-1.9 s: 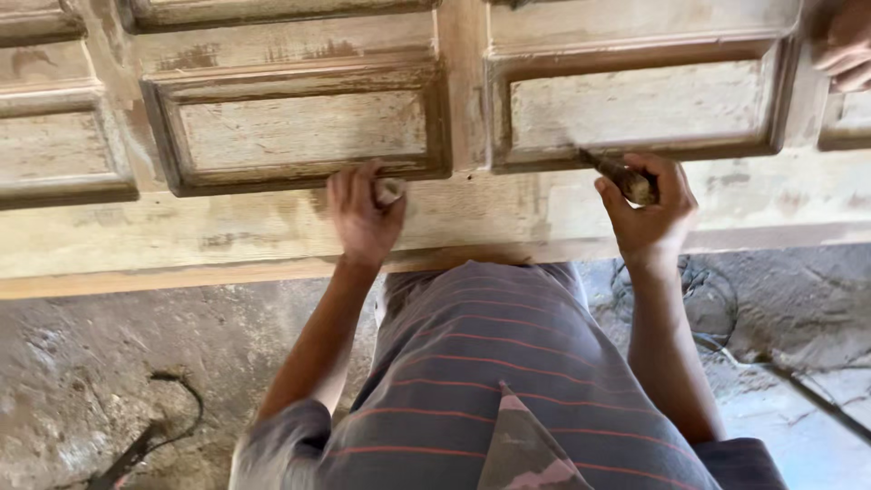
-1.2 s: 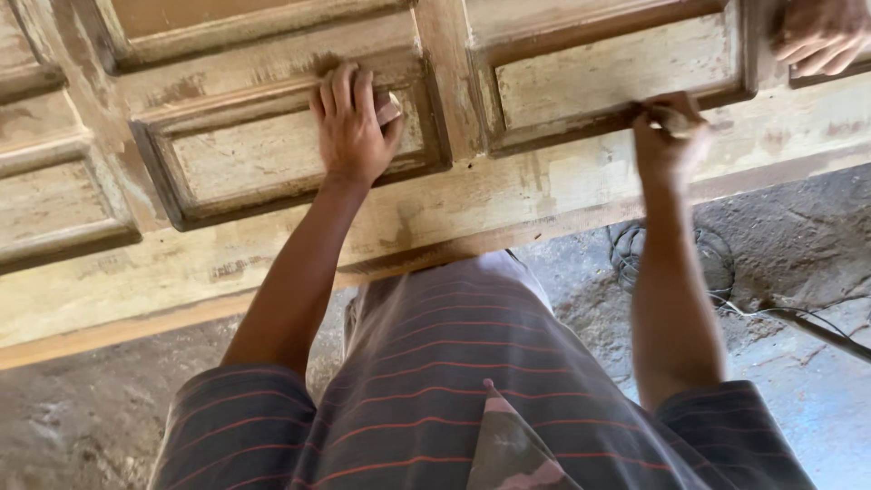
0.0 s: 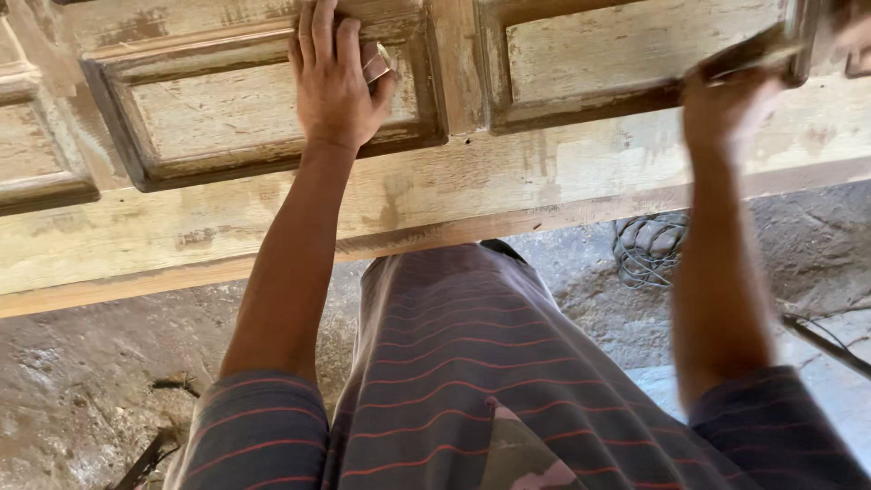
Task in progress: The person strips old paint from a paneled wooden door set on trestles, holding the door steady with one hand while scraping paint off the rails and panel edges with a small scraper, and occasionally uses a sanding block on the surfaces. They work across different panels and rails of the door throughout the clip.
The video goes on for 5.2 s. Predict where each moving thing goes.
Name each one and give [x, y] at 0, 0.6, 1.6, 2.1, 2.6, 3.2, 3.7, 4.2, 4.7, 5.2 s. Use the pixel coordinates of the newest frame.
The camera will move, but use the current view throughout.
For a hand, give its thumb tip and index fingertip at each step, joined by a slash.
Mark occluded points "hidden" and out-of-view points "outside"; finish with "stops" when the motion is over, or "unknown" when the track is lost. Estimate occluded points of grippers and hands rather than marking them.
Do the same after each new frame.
small metal scraper: [742, 56] [646, 71] [820, 45] [713, 77] [624, 84] [674, 87] [716, 75] [790, 42] [819, 47] [738, 63]
right hand: [670, 58]/[704, 55] [630, 62]/[659, 41] [700, 47]/[731, 25] [653, 69]/[674, 56] [610, 76]/[624, 73] [641, 62]/[659, 67] [674, 42]/[700, 32] [701, 38]/[710, 36] [730, 33]/[734, 37] [691, 45]/[691, 57]

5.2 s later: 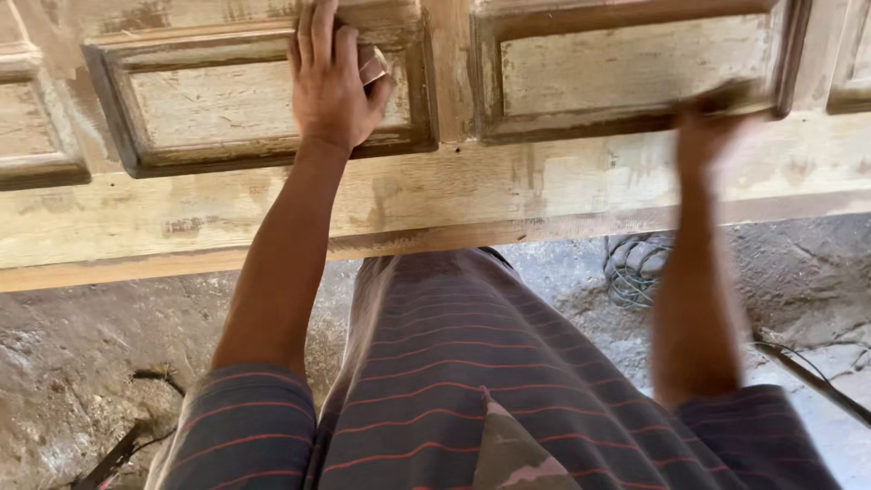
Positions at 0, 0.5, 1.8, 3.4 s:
small metal scraper: [716, 99] [746, 71] [613, 115] [631, 126]
right hand: [674, 79]/[673, 90] [692, 58]/[696, 64] [591, 100]/[600, 103] [638, 130]/[650, 112]

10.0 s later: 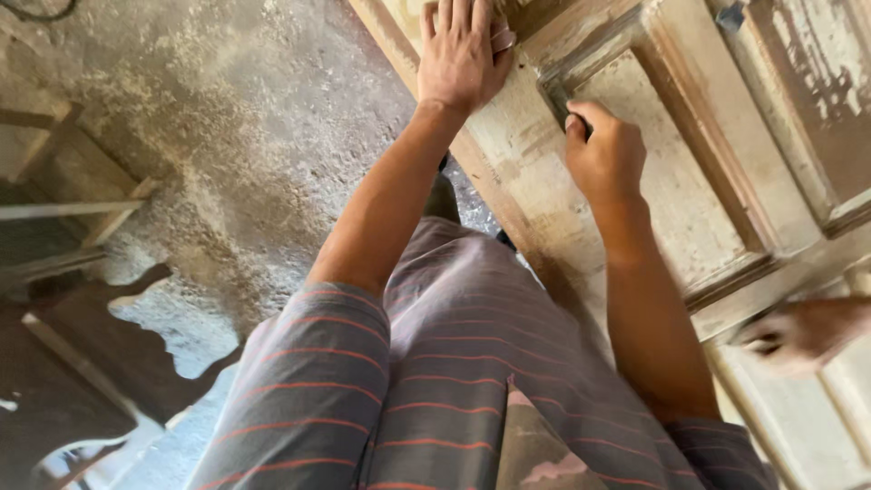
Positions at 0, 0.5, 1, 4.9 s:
small metal scraper: [574, 120] [571, 183] [525, 94] outside
reddish rolled sandpaper block: [501, 35] [416, 93] outside outside
left hand: [509, 41]/outside [439, 96]/[432, 64] outside outside
right hand: [583, 138]/[583, 125] [559, 196]/[580, 176] [511, 95]/[527, 75] outside

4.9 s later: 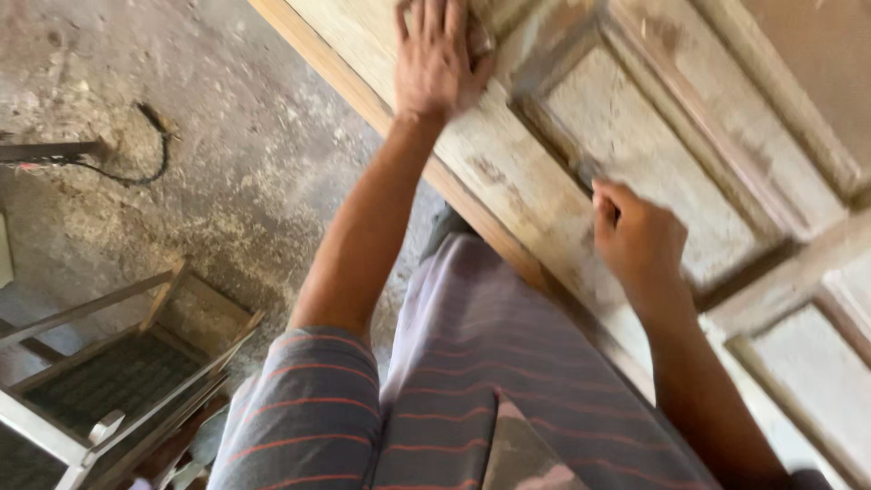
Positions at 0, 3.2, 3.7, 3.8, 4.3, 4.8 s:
small metal scraper: [591, 177] [616, 207] [609, 203] [577, 161] [571, 157] [725, 324]
reddish rolled sandpaper block: [478, 37] [479, 44] [476, 43] [476, 43] [473, 42] [462, 47]
left hand: [487, 48]/outside [487, 51]/[459, 17] unknown
right hand: [586, 179]/[584, 168] [614, 213]/[610, 200] [616, 217]/[613, 206] [589, 187]/[587, 178] [592, 186]/[592, 173] [702, 323]/[728, 313]

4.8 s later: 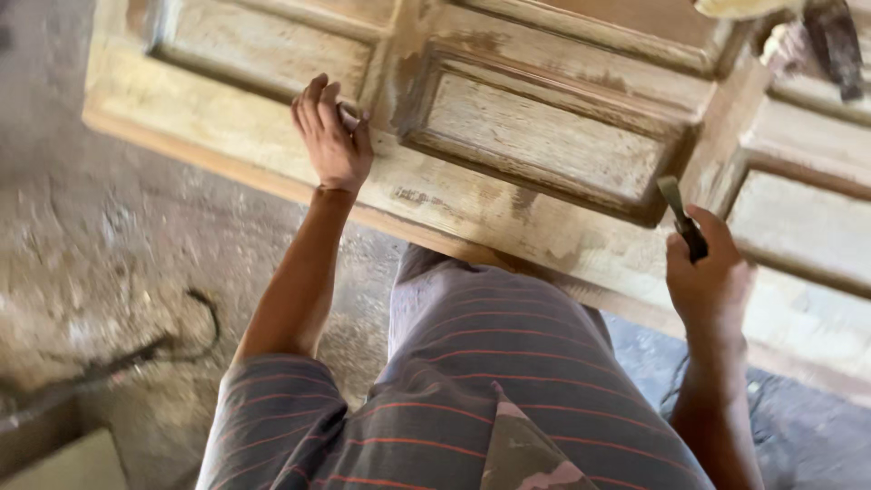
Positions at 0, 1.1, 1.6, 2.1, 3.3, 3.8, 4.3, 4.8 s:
small metal scraper: [683, 219] [489, 187] [544, 209] [556, 212] [544, 198] [567, 206] [542, 197] [584, 212]
reddish rolled sandpaper block: [348, 117] [424, 84] stops
left hand: [359, 111]/[338, 82] [468, 193]/[495, 179] [515, 208]/[530, 201] [539, 214]/[550, 210] [529, 206]/[553, 190] [538, 216]/[563, 203] [527, 216]/[553, 203] [558, 215]/[583, 205]
right hand: [664, 229]/[680, 209] [663, 250]/[719, 252] [657, 260]/[717, 258] [657, 265]/[719, 258] [660, 257]/[719, 256] [661, 263]/[723, 257] [664, 267]/[722, 261] [672, 262]/[738, 250]

